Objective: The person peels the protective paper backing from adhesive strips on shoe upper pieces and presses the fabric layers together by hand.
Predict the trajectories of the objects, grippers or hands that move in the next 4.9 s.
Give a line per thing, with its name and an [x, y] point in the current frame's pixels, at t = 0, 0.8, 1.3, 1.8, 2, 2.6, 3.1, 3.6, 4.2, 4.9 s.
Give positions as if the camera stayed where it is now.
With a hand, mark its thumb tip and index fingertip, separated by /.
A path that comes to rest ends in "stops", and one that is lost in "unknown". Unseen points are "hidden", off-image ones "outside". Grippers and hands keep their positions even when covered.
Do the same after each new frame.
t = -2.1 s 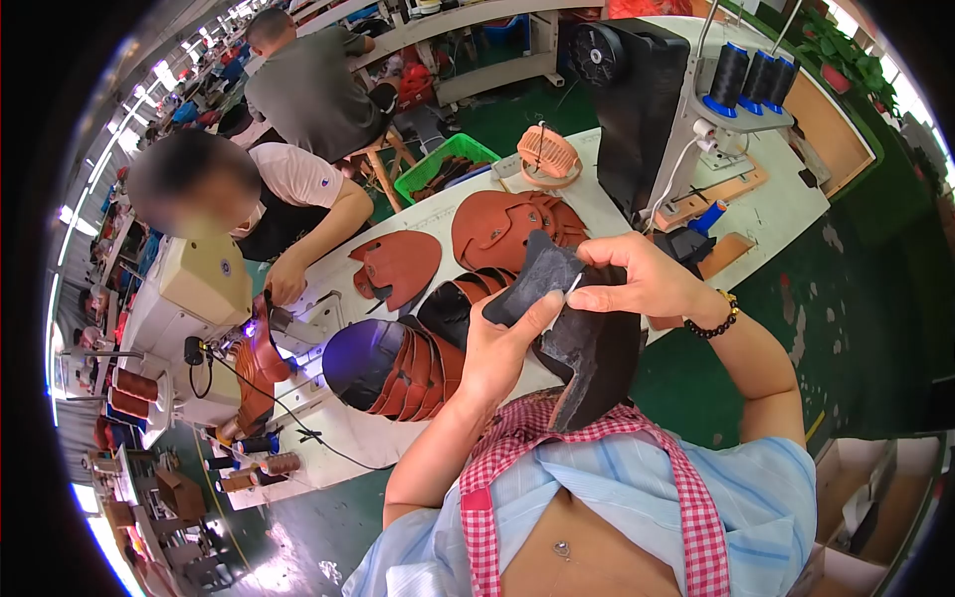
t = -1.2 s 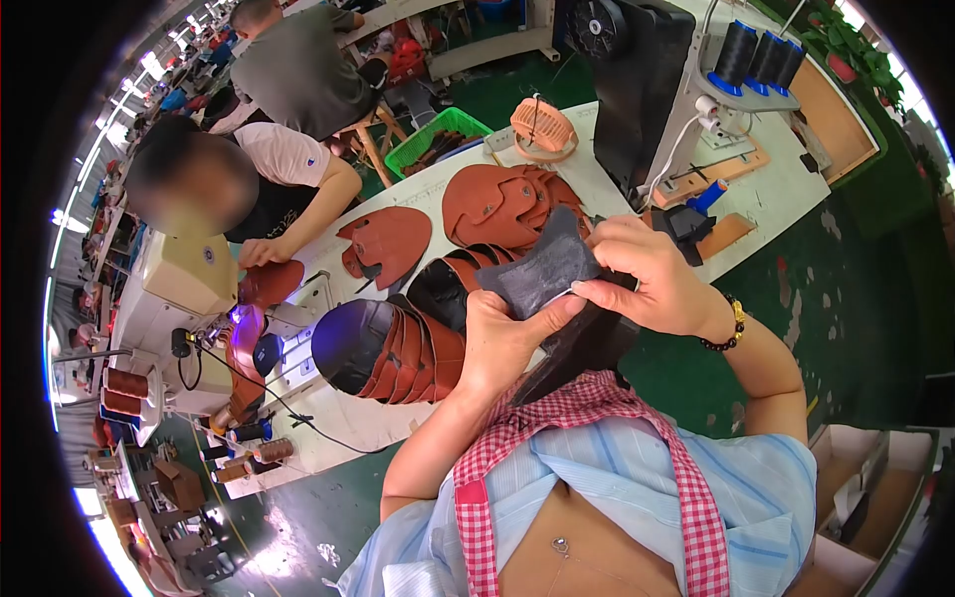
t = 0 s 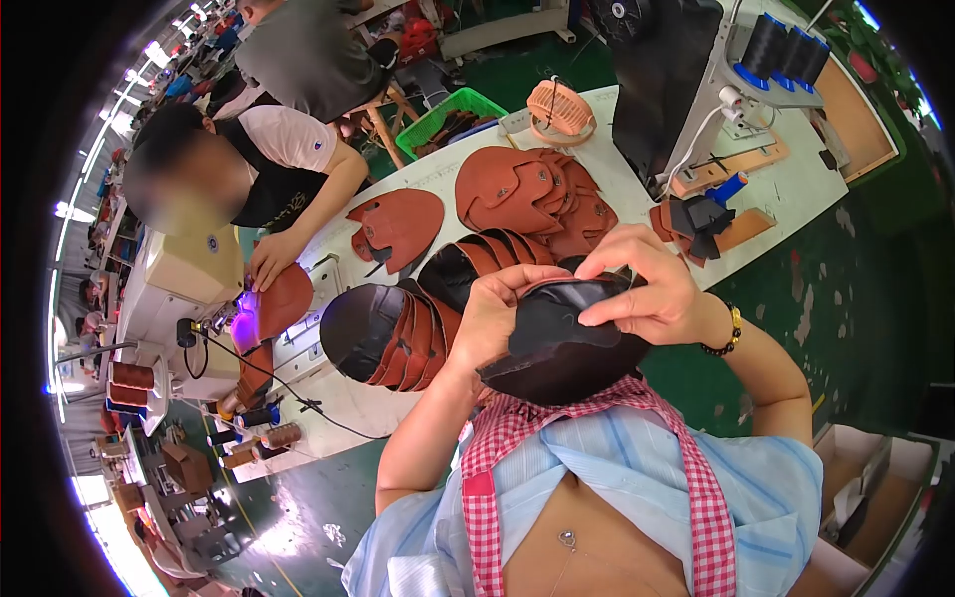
black-lined brown leather shoe upper: [567, 340] [587, 328] [577, 317] [564, 315] [566, 327] [565, 313] [415, 211] [418, 222] stops
black-lined brown leather shoe upper: hidden hidden hidden hidden hidden hidden [596, 306] [618, 311] [603, 317] [594, 325]
left hand: [565, 308]/[567, 273] [560, 296]/[561, 295] [554, 287]/[554, 290] [566, 292]/[555, 290] [565, 294]/[559, 292] [567, 279]/[563, 276] [392, 220]/[398, 216] [599, 311]/[608, 280] [576, 314]/[587, 292] [564, 278]/[570, 267]
right hand: [613, 322]/[590, 316] [587, 258]/[587, 276] [580, 275]/[581, 283] [573, 277]/[576, 268] [573, 280]/[573, 269] [563, 253]/[576, 260] [615, 258]/[612, 246] [608, 265]/[606, 257] [614, 323]/[580, 259] [603, 335]/[585, 307]

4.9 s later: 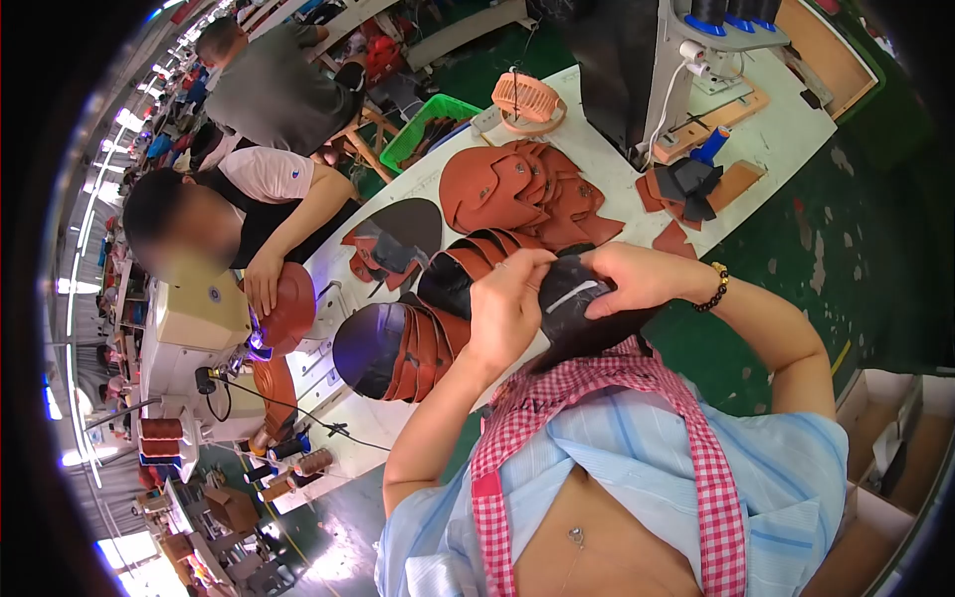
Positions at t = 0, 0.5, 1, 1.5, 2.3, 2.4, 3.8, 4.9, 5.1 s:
black-lined brown leather shoe upper: [589, 309] [600, 320] [598, 328] [559, 304] [589, 334] [589, 335] [538, 289] [547, 257] [547, 272]
left hand: [541, 268]/[546, 256] [586, 334]/[570, 287] [573, 328]/[567, 313] [535, 289]/[541, 280] [589, 359]/[585, 343] [589, 357]/[584, 343] [538, 289]/[536, 275] [526, 255]/[530, 246] [516, 260]/[517, 242]
right hand: [593, 318]/[572, 293] [593, 315]/[570, 291] [588, 304]/[584, 296] [577, 293]/[568, 278] [595, 343]/[599, 330] [593, 341]/[595, 328] [565, 283]/[567, 274] [556, 216]/[536, 185] [547, 229]/[551, 230]

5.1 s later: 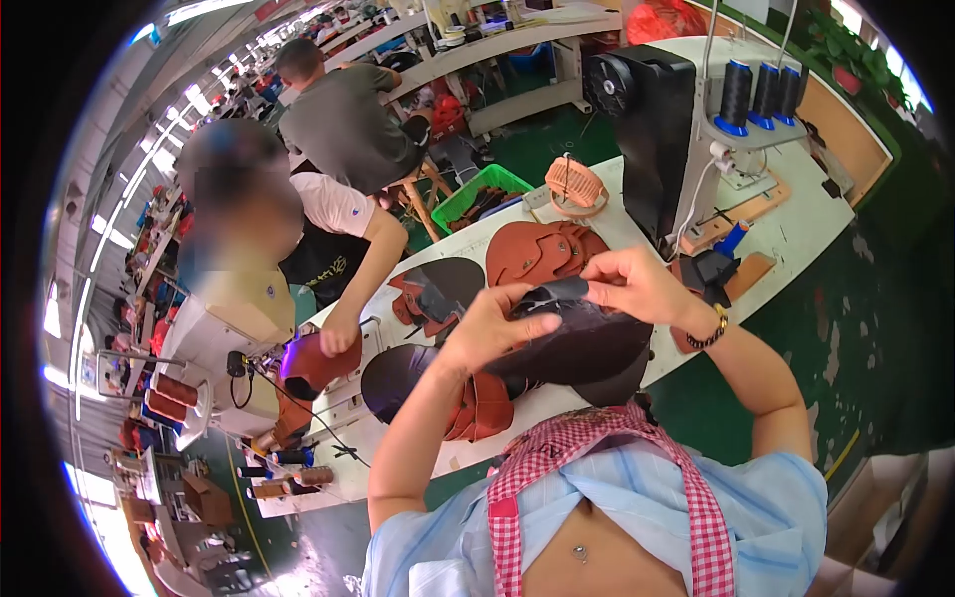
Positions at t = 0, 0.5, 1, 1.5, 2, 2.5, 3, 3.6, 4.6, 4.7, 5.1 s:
black-lined brown leather shoe upper: [575, 336] [575, 370] [576, 382] [592, 389] [576, 379] [591, 374] [576, 390] [576, 380] [590, 366] [585, 367] [575, 371]
left hand: [554, 316]/[555, 303] [569, 344]/[570, 337] [579, 364]/[580, 356] [598, 378]/[595, 371] [592, 362]/[596, 355] [592, 367]/[593, 363] [601, 378]/[598, 365] [581, 357]/[577, 347] [553, 373]/[552, 361] [561, 348]/[549, 324] [571, 329]/[568, 330]
right hand: [581, 294]/[584, 296] [582, 331]/[576, 327] [591, 345]/[575, 338] [602, 365]/[604, 360] [600, 364]/[608, 346] [611, 343]/[609, 320] [606, 367]/[614, 355] [582, 319]/[589, 333] [590, 317]/[600, 325] [585, 317]/[598, 324] [583, 331]/[590, 326]

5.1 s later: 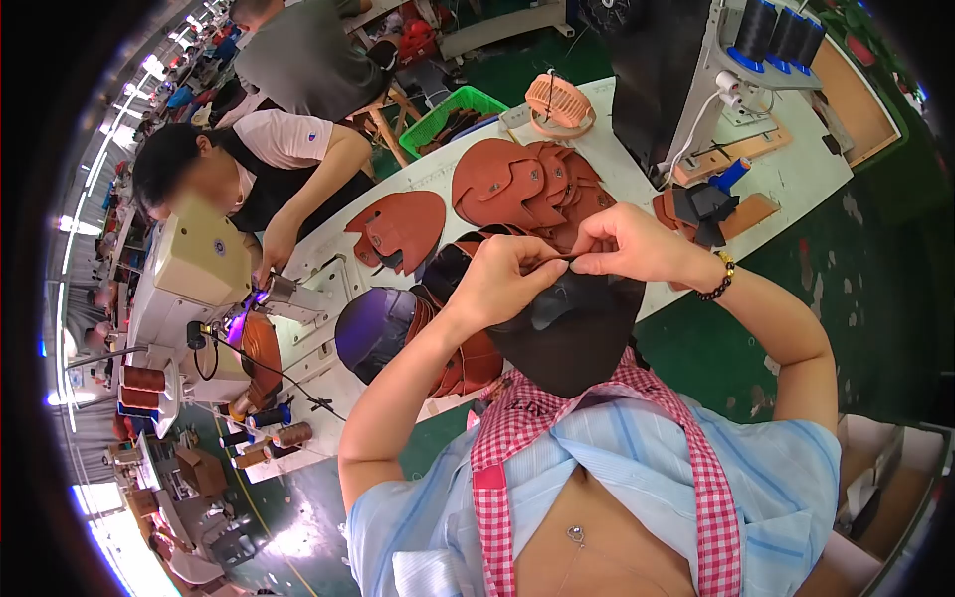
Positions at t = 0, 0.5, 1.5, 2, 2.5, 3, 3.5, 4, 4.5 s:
black-lined brown leather shoe upper: [570, 321] [567, 319] [420, 242] stops
black-lined brown leather shoe upper: hidden hidden [592, 298] [628, 278] [609, 309] [614, 315] [613, 315] [589, 279] [570, 269]
left hand: [561, 266]/[557, 267] [542, 268]/[543, 264] [390, 256]/[385, 255] [604, 279]/[605, 244] [588, 277]/[586, 266] [564, 237]/[557, 241] [570, 255]/[576, 254] [568, 253]/[568, 240] [559, 255]/[560, 247]
right hand: [576, 269]/[583, 263] [569, 276]/[581, 263] [607, 267]/[612, 247] [624, 237]/[616, 212] [628, 311]/[591, 234] [612, 284]/[585, 233] [601, 274]/[600, 267] [582, 208]/[589, 186] [599, 270]/[592, 252]

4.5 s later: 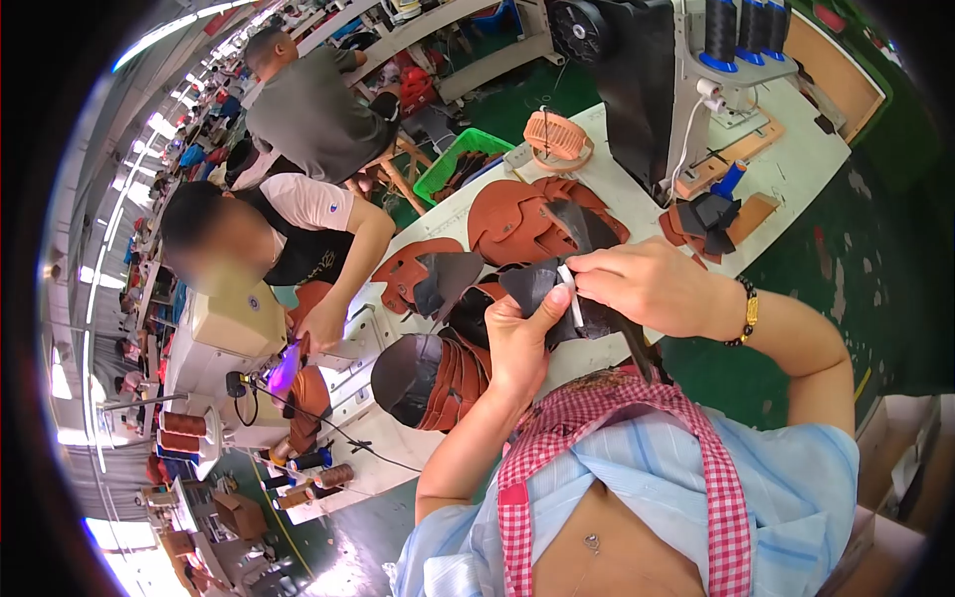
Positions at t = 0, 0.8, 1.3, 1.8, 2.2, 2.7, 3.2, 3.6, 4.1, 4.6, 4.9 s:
black-lined brown leather shoe upper: [575, 298] [555, 288] [554, 288] [581, 293] [611, 325] [614, 332] [615, 353] [619, 367] stops
left hand: [563, 287]/[564, 279] [556, 283]/[553, 276] [553, 276]/[546, 265] [595, 320]/[589, 288] [598, 337]/[591, 315] [586, 320]/[583, 307] [595, 342]/[595, 328] [604, 350]/[606, 336] [604, 347]/[602, 337] [610, 358]/[611, 350] [601, 347]/[608, 336]
right hand: [601, 296]/[592, 281] [581, 281]/[575, 266] [594, 260]/[577, 253] [627, 287]/[607, 286] [604, 308]/[604, 296] [595, 302]/[607, 304] [605, 327]/[599, 328] [617, 339]/[623, 339] [615, 339]/[632, 345] [627, 356]/[635, 352] [632, 353]/[625, 325]

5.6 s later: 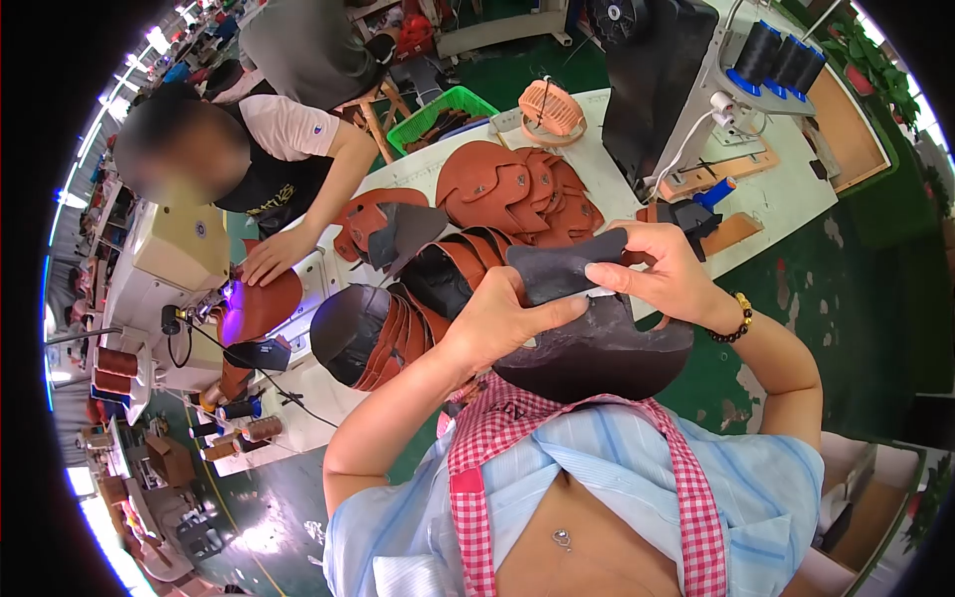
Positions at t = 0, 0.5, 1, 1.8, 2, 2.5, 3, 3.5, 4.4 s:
black-lined brown leather shoe upper: [589, 328] [595, 347] [583, 339] [409, 234] [405, 232] [387, 220] stops
stack of flat brown leather uppers: [515, 193] [515, 193] [515, 193] [515, 193] [515, 193] [515, 193] [533, 194] [652, 201] [632, 253]
left hand: [575, 309]/[576, 287] [583, 333]/[583, 303] [547, 300]/[549, 298] [388, 242]/[383, 249] [381, 230]/[374, 230] [366, 221]/[382, 207] [523, 189]/[487, 181] [628, 188]/[630, 208] [623, 249]/[619, 249]
right hand: [594, 277]/[593, 271] [602, 298]/[601, 311] [578, 299]/[591, 301] [585, 215]/[583, 211] [591, 217]/[588, 214] [598, 211]/[604, 203] [558, 176]/[550, 182] [684, 170]/[656, 168] [644, 251]/[645, 229]

